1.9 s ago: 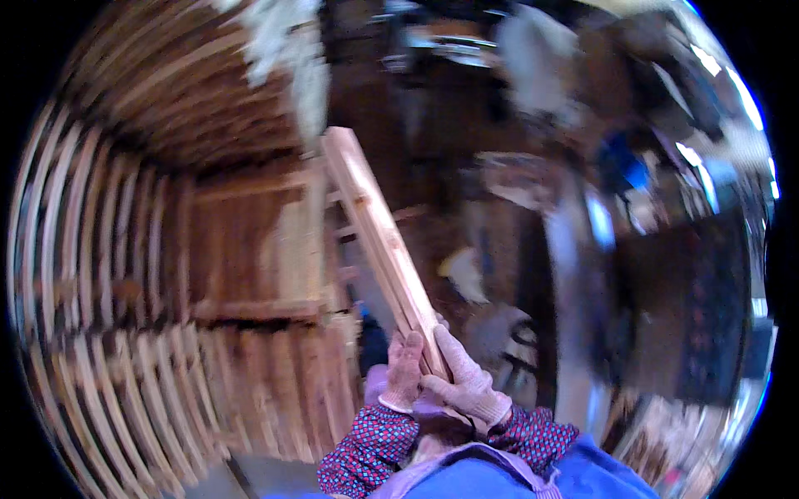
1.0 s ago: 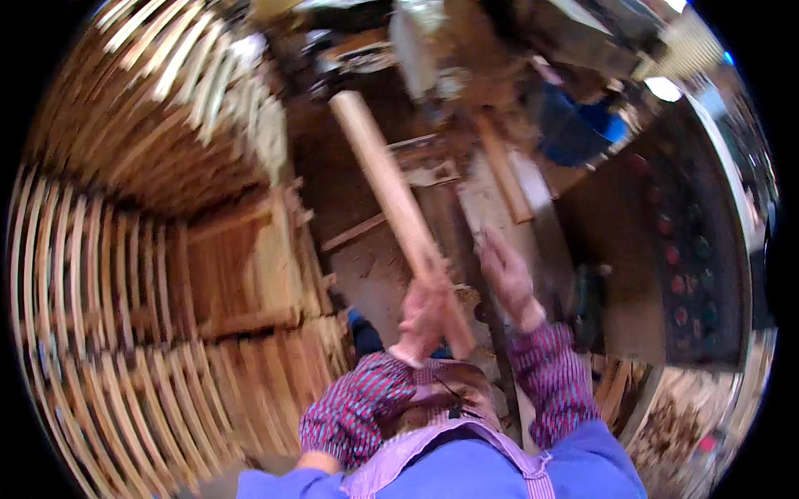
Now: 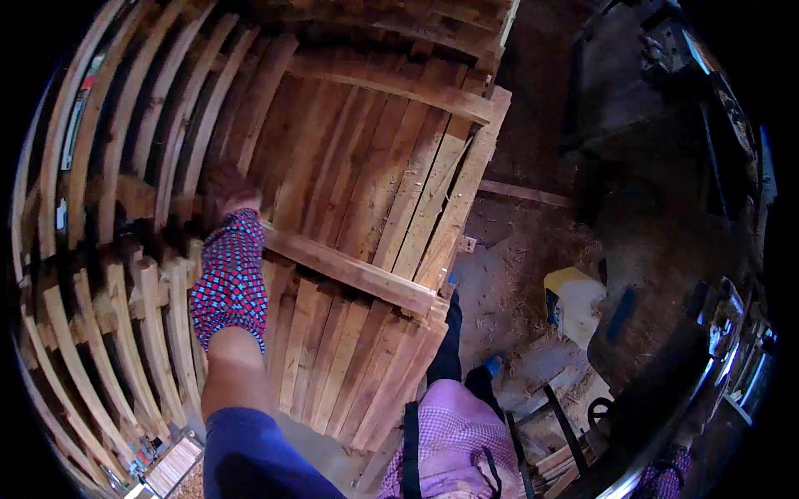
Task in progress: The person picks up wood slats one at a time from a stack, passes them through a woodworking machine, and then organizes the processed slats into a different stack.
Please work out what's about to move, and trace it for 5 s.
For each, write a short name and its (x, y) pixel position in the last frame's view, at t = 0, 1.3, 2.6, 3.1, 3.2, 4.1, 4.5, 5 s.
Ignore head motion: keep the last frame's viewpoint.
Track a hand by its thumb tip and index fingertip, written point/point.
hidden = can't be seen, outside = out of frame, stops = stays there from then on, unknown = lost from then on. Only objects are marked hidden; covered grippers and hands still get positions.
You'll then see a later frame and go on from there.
reddish wood slat: (258, 110) (680, 493) (717, 384) hidden hidden hidden hidden hidden
brown wood slat: (350, 269) hidden (318, 250) (424, 336) (528, 406) (719, 402) (735, 409) hidden
reddish wood slat: (346, 278) hidden (308, 253) (383, 316) (472, 371) (661, 414) (684, 428) (658, 424)
left hand: (246, 181)/(223, 162) (592, 475)/(600, 453) (369, 253)/(359, 250) (421, 351)/(430, 336) (492, 422)/(506, 394) (601, 491)/(627, 453) (626, 485)/(646, 447) (505, 271)/(501, 263)
right hand: (711, 354)/(720, 337) (623, 457)/(647, 452) (656, 442)/(673, 433) (644, 427)/(657, 396) (598, 471)/(616, 432) (661, 429)/(678, 419) (628, 492)/(654, 462) (590, 491)/(612, 484)

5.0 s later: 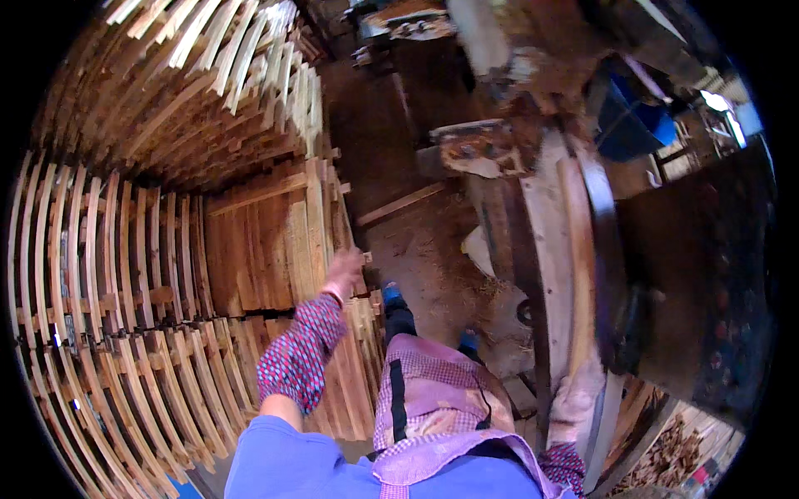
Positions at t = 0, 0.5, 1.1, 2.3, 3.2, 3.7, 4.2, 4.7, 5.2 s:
reddish wood slat: (582, 274) (597, 168) hidden hidden hidden hidden hidden hidden hidden
light brown wood slat: (257, 193) (267, 194) (327, 252) (567, 147) hidden hidden hidden hidden hidden
splintered reddish wood slat: (258, 200) (268, 196) (315, 256) (519, 254) (589, 174) hidden hidden hidden hidden
left hand: (359, 253)/(361, 251) (290, 176)/(294, 184) (362, 308)/(371, 287) (528, 354)/(532, 312) (411, 398)/(402, 394) (362, 427)/(362, 422) (327, 429)/(329, 422) (282, 422)/(284, 421) (255, 409)/(259, 406)
right hand: (571, 379)/(588, 359) (605, 216)/(610, 192) (411, 328)/(415, 295) (519, 372)/(540, 329) (565, 194)/(566, 168) (512, 331)/(507, 312) (455, 355)/(456, 339) (301, 350)/(298, 332) (242, 351)/(238, 328)

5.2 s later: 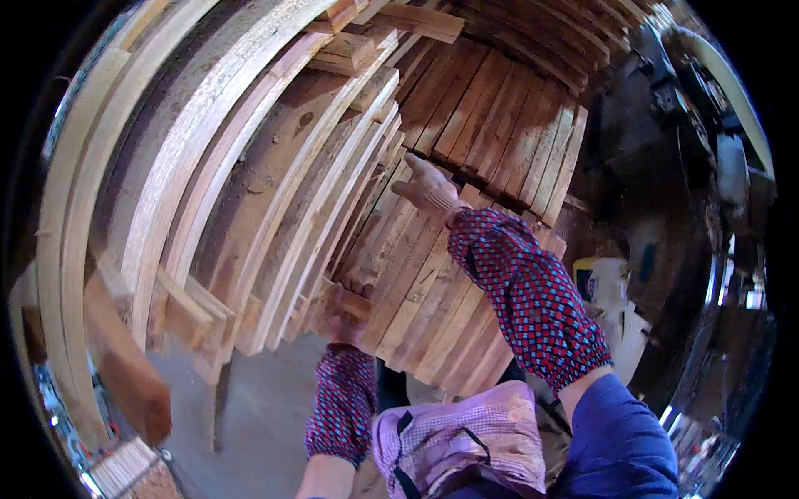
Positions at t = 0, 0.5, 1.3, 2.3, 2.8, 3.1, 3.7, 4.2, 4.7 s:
wooden spacer slat: (351, 303) (349, 301) (318, 330) (337, 336) (338, 335) (313, 355) stops
left hand: (335, 285)/(345, 283) (332, 277)/(345, 274) (283, 327)/(309, 312) (295, 331)/(319, 314) (292, 333)/(320, 312) (272, 335)/(301, 329) (269, 334)/(301, 332) (268, 340)/(297, 335) (269, 341)/(301, 334)
right hand: (396, 186)/(409, 157) (377, 162)/(384, 141) (365, 182)/(374, 169) (378, 180)/(375, 174) (385, 177)/(385, 172) (363, 204)/(366, 198) (364, 193)/(361, 214) (371, 223)/(381, 195) (354, 226)/(360, 185)

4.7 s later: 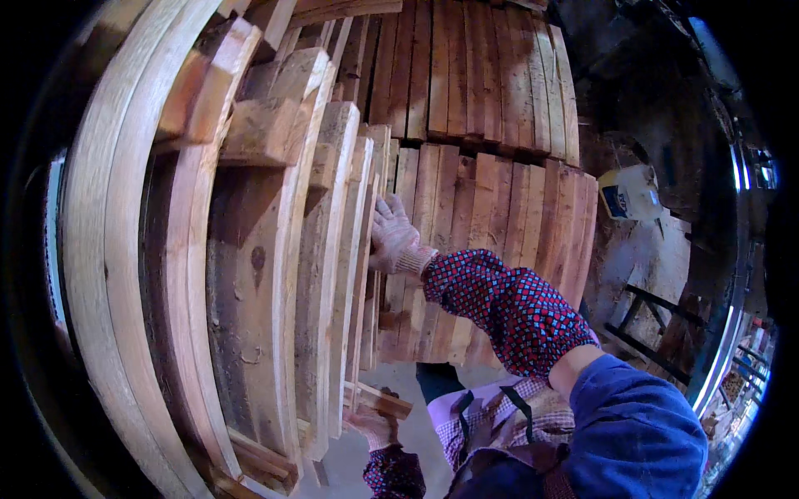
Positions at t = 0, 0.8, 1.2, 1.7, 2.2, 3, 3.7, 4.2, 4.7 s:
wooden spacer slat: (381, 400) (373, 410) (403, 387) (388, 405) (387, 403) (383, 404) (400, 400) (379, 416) (384, 410)
pair of brown wood slats: (361, 287) (356, 305) (360, 304) (364, 303) (369, 302) (365, 288) (362, 297) (361, 304) (378, 287)
left hand: (335, 409)/(362, 385) (337, 416)/(358, 396) (380, 393)/(389, 375) (373, 385)/(376, 375) (381, 399)/(370, 394) (363, 405)/(367, 393) (378, 398)/(373, 386) (342, 420)/(357, 403) (376, 406)/(374, 403)
right hand: (366, 260)/(352, 213) (359, 280)/(351, 245) (376, 244)/(364, 212) (365, 268)/(361, 238) (373, 275)/(360, 240) (355, 268)/(344, 238) (363, 251)/(356, 227) (368, 283)/(361, 253) (390, 232)/(380, 225)

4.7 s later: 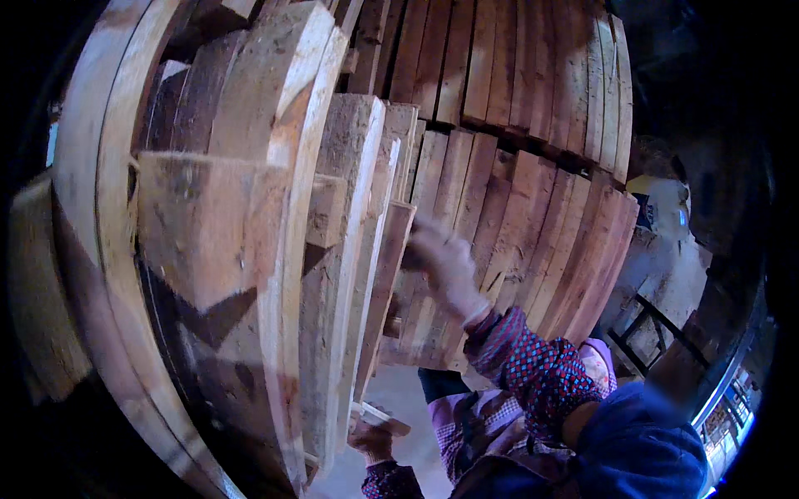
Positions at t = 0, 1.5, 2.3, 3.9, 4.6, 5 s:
wooden spacer slat: (382, 419) (375, 414) (405, 407) (397, 416) (361, 420) (365, 424)
pair of brown wood slats: (386, 297) (406, 318) (411, 288) (412, 296) (411, 345) (411, 346)
left hand: (374, 416)/(371, 411) (331, 427)/(340, 403) (393, 405)/(385, 393) (388, 411)/(379, 405) (321, 427)/(333, 406) (324, 427)/(341, 408)
right hand: (406, 242)/(394, 230) (377, 265)/(367, 244) (405, 190)/(399, 188) (384, 261)/(375, 249) (382, 298)/(368, 281) (382, 311)/(374, 282)

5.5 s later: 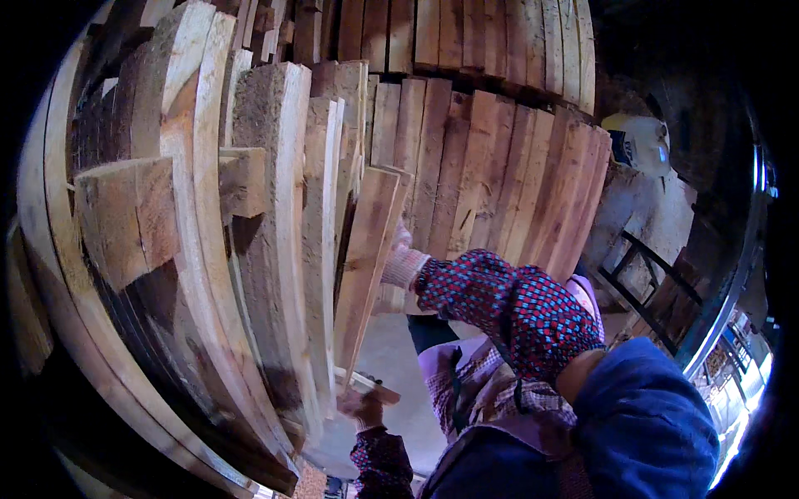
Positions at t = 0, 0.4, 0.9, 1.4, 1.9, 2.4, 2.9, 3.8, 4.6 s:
wooden spacer slat: (371, 387) (375, 385) (391, 376) (392, 376) (374, 384) (381, 372) (383, 372) (384, 371) (376, 387)
pair of brown wood slats: (367, 274) (360, 264) (365, 248) (364, 241) (390, 258) (379, 256) (373, 248) (362, 242) (379, 276)
left hand: (362, 382)/(353, 374) (359, 380)/(360, 376) (354, 382)/(373, 364) (376, 369)/(373, 362) (333, 392)/(348, 371) (345, 380)/(352, 361) (367, 369)/(369, 362) (345, 371)/(363, 357) (353, 379)/(350, 372)
right hand: (355, 255)/(349, 229) (348, 255)/(343, 233) (355, 238)/(348, 221) (350, 232)/(343, 215) (361, 284)/(352, 269) (359, 242)/(350, 221) (374, 141)/(356, 149) (322, 86)/(304, 98) (348, 159)/(336, 144)

